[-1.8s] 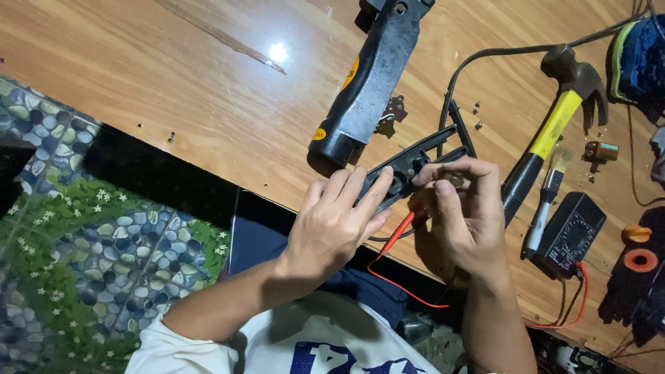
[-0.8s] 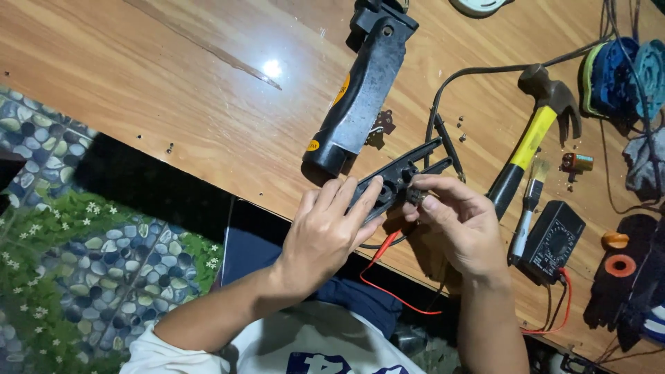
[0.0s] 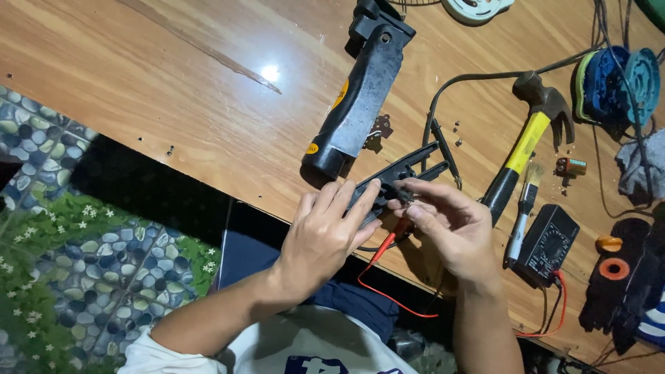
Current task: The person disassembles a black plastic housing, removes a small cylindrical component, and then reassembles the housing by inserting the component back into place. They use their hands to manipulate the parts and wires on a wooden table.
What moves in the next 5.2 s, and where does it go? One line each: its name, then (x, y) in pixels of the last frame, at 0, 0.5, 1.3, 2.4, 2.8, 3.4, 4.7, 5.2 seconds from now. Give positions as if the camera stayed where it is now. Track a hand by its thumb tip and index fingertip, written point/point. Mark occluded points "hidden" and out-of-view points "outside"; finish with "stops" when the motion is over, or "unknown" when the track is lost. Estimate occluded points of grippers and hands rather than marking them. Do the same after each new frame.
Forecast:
small cylindrical switch component: (404, 194) (397, 196) (384, 196) (384, 199) stops
right hand: (406, 210)/(408, 182) (401, 206)/(402, 188) (392, 193)/(389, 187) (389, 206)/(390, 193) (393, 203)/(395, 190) (393, 202)/(390, 198) stops

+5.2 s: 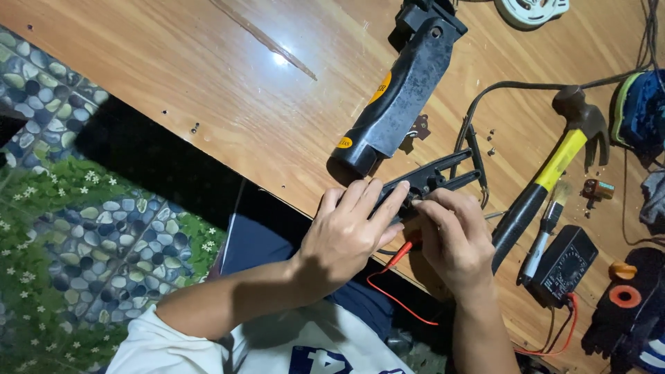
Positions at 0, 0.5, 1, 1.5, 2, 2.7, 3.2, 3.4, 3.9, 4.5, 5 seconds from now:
black forked plastic housing cover: (421, 186) (420, 183) (421, 182) (421, 180) (418, 180) (419, 180) (419, 180) (421, 178) (424, 176) (439, 177) (444, 184)
small cylindrical switch component: (412, 203) (413, 196) (415, 196) (419, 196) (417, 196) (418, 196) (420, 196) (421, 194) (439, 194) (477, 197) (456, 194)
right hand: (424, 203)/(418, 203) (424, 204)/(413, 199) (425, 203)/(413, 202) (430, 199)/(411, 201) (424, 197)/(413, 199) (416, 202)/(418, 191) (419, 201)/(418, 193) (420, 199)/(414, 192) (420, 198)/(419, 190) (434, 203)/(441, 185) (494, 196)/(510, 176)

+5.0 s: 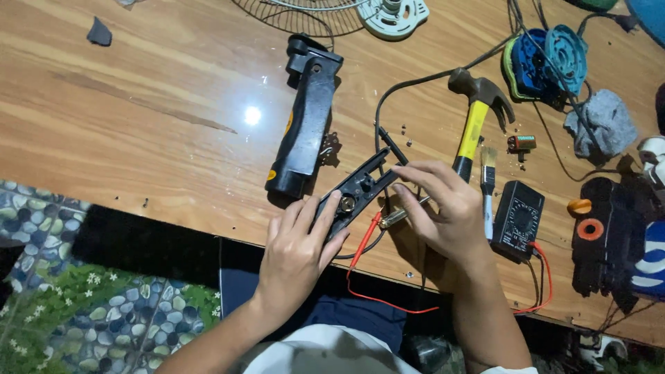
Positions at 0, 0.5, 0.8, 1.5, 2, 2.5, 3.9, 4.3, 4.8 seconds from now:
black forked plastic housing cover: (355, 194) (353, 195) (352, 193) (347, 184) (341, 175) (332, 183) stops
black housing with orange stickers: (304, 126) (304, 126) (304, 126) (304, 126) (304, 126) (292, 117) (304, 132) (310, 139) (307, 137)
brown wired switch contact plate: (330, 144) (330, 144) (330, 144) (329, 137) (329, 133) (326, 137) (329, 165) (333, 175) (337, 173)
left hand: (344, 233)/(334, 192) (348, 228)/(339, 190) (347, 227)/(337, 189) (346, 215)/(318, 178) (344, 204)/(314, 175) (303, 186)/(240, 148) (347, 242)/(262, 168) (337, 228)/(264, 164) (334, 220)/(265, 166)
right hand: (399, 188)/(398, 168) (388, 190)/(383, 174) (381, 190)/(374, 171) (341, 157)/(331, 130) (327, 148)/(323, 117) (326, 148)/(319, 121) (330, 177)/(330, 166) (335, 193)/(335, 181) (337, 192)/(336, 179)

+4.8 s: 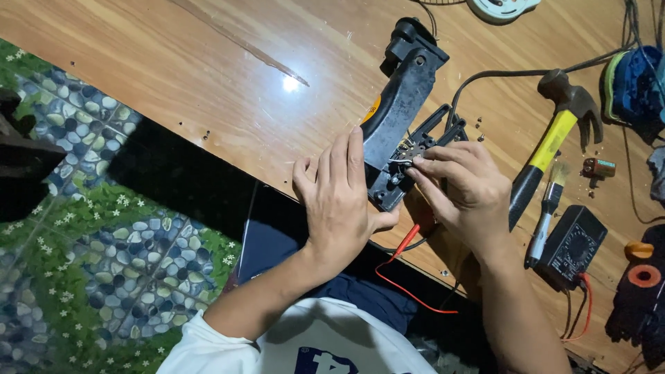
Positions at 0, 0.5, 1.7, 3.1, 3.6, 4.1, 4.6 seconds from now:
left hand: (397, 203)/(353, 129) (400, 206)/(352, 130) (390, 214)/(349, 131) (402, 207)/(349, 134) (407, 209)/(348, 136) stops

